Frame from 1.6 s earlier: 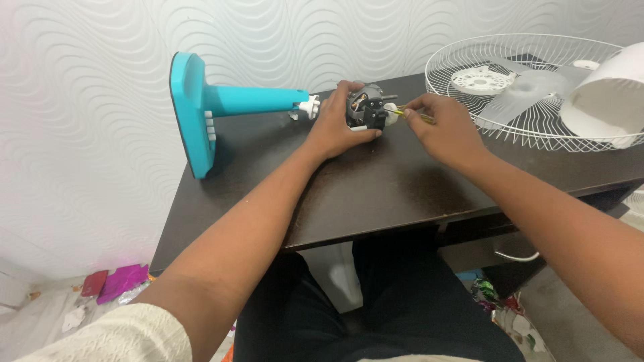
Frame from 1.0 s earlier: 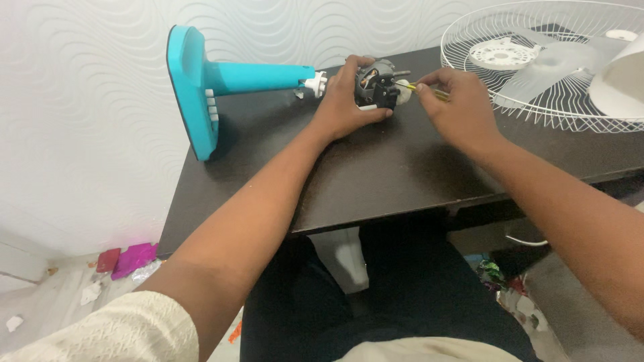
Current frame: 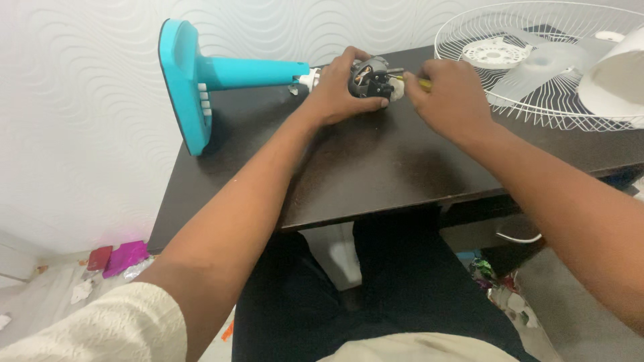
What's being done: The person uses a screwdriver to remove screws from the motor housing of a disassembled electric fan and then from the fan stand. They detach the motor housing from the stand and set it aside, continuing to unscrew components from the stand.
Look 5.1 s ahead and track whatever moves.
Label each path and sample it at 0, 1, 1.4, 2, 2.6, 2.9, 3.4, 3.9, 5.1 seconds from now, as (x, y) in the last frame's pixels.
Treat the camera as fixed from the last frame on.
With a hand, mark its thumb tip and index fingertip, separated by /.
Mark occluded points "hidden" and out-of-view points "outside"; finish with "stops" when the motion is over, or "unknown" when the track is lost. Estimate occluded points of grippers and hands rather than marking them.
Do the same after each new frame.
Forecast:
left hand: (382, 106)/(367, 63) (403, 77)/(413, 92) (400, 80)/(426, 91) (404, 72)/(425, 79) (406, 75)/(425, 83) (408, 71)/(420, 81) (410, 75)/(420, 82) (410, 71)/(426, 80) (381, 79)/(406, 81)
right hand: (405, 73)/(420, 82) (412, 80)/(421, 77) (410, 79)/(421, 77) (413, 83)/(422, 77) (414, 79)/(424, 75) (425, 78)/(425, 69) (426, 81)/(433, 79) (419, 96)/(423, 81) (427, 98)/(417, 85)

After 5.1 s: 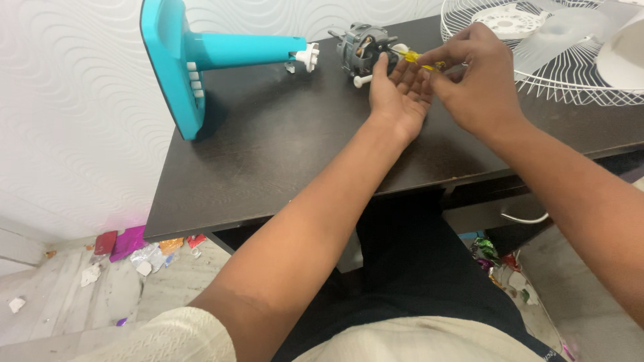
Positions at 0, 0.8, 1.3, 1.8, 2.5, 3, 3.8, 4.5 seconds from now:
yellow screwdriver: (416, 58) (422, 52) (425, 58) (428, 64) (423, 58) (441, 41) (426, 51) (424, 53)
left hand: (382, 55)/(410, 57) (413, 45)/(425, 55) (418, 46)/(431, 57) (418, 47)/(425, 55) (421, 49)/(426, 56) (434, 56)/(425, 73) (373, 85)/(358, 20) (372, 87)/(356, 24)
right hand: (433, 75)/(423, 60) (436, 59)/(437, 48) (425, 73)/(429, 53) (434, 72)/(425, 57) (433, 61)/(437, 59) (459, 43)/(458, 43) (448, 52)/(444, 52) (441, 57)/(442, 51)

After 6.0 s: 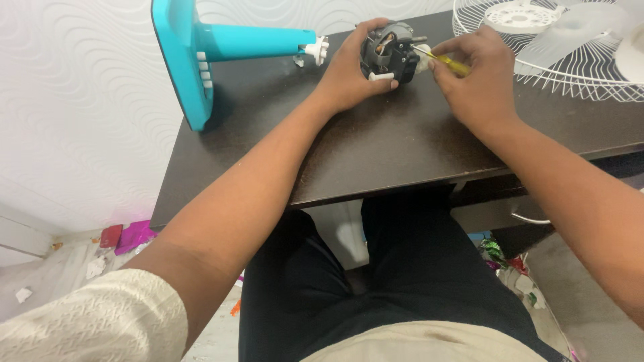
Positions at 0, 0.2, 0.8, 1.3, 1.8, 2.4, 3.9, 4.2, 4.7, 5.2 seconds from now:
yellow screwdriver: (446, 61) (452, 58) (444, 59) (445, 54) (448, 52) (436, 50) (429, 18) (438, 19) (534, 25) (516, 26)
left hand: (391, 86)/(384, 23) (393, 87)/(385, 23) (391, 88)/(385, 25) (392, 88)/(385, 23) (391, 87)/(384, 23) (391, 88)/(385, 25) (395, 86)/(389, 22) (396, 84)/(390, 22) (388, 89)/(384, 22) (392, 66)/(370, 6)
right hand: (435, 65)/(441, 57) (440, 51)/(449, 53) (434, 63)/(443, 53) (435, 57)/(442, 48) (429, 52)/(442, 44) (436, 44)/(441, 41) (421, 51)/(433, 42) (423, 49)/(441, 39) (485, 28)/(478, 27) (518, 23)/(524, 23)

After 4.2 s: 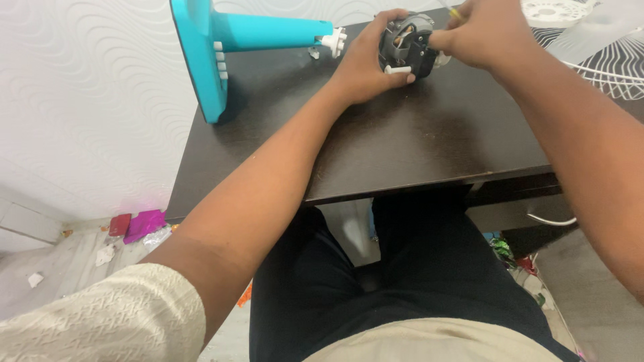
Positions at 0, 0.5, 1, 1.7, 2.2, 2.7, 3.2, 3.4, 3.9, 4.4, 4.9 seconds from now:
yellow screwdriver: (454, 13) (559, 19) (535, 20) (517, 21) (487, 30) (442, 42) (439, 42) (442, 42) (434, 40) (431, 33) (439, 37)
left hand: (409, 80)/(405, 15) (400, 84)/(399, 15) (405, 61)/outside (406, 61)/outside (408, 66)/(389, 4) (403, 65)/(382, 10) (405, 69)/(382, 7) (404, 71)/(383, 7) (400, 75)/(385, 9) (402, 69)/(385, 5) (404, 75)/(392, 12)
right hand: (437, 43)/(456, 33) (507, 22)/(499, 20) (537, 17)/(542, 18) (517, 43)/(519, 28) (526, 24)/(530, 28) (446, 48)/(450, 38) (448, 40)/(447, 40) (451, 38)/(448, 42) (438, 38)/(441, 45) (434, 40)/(456, 47) (454, 51)/(449, 35)

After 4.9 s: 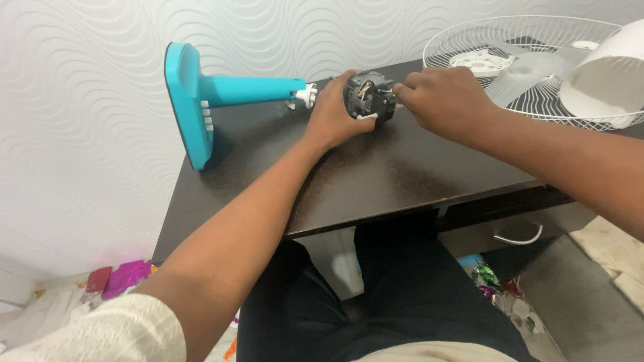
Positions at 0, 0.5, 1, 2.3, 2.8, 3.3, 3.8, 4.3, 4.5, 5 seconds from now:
right hand: (407, 103)/(401, 91) (398, 96)/(406, 97) (397, 102)/(403, 97) (396, 87)/(408, 86) (394, 90)/(404, 84) (395, 97)/(400, 85) (394, 94)/(400, 85) (390, 92)/(403, 85) (395, 95)/(400, 89) (400, 92)/(406, 86)

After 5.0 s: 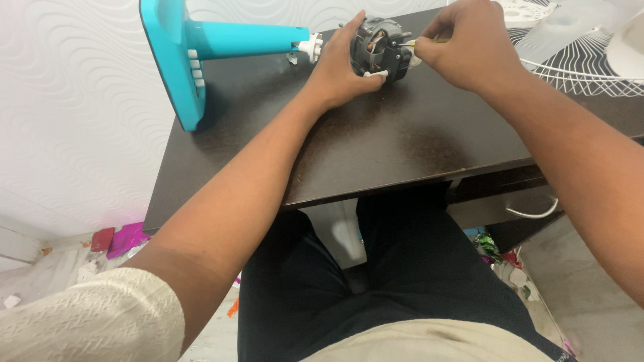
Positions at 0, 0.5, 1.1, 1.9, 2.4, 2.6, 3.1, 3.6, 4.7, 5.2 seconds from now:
yellow screwdriver: (423, 42) (418, 42) (430, 43) (428, 41) (428, 43) (429, 43) (412, 26) (404, 26) (401, 33) (439, 24)
right hand: (425, 43)/(432, 36) (423, 42)/(431, 36) (422, 47)/(426, 38) (420, 46)/(427, 37) (424, 53)/(424, 37) (422, 52)/(426, 38) (393, 51)/(413, 46) (392, 47)/(402, 43) (401, 52)/(416, 47) (419, 50)/(420, 41)

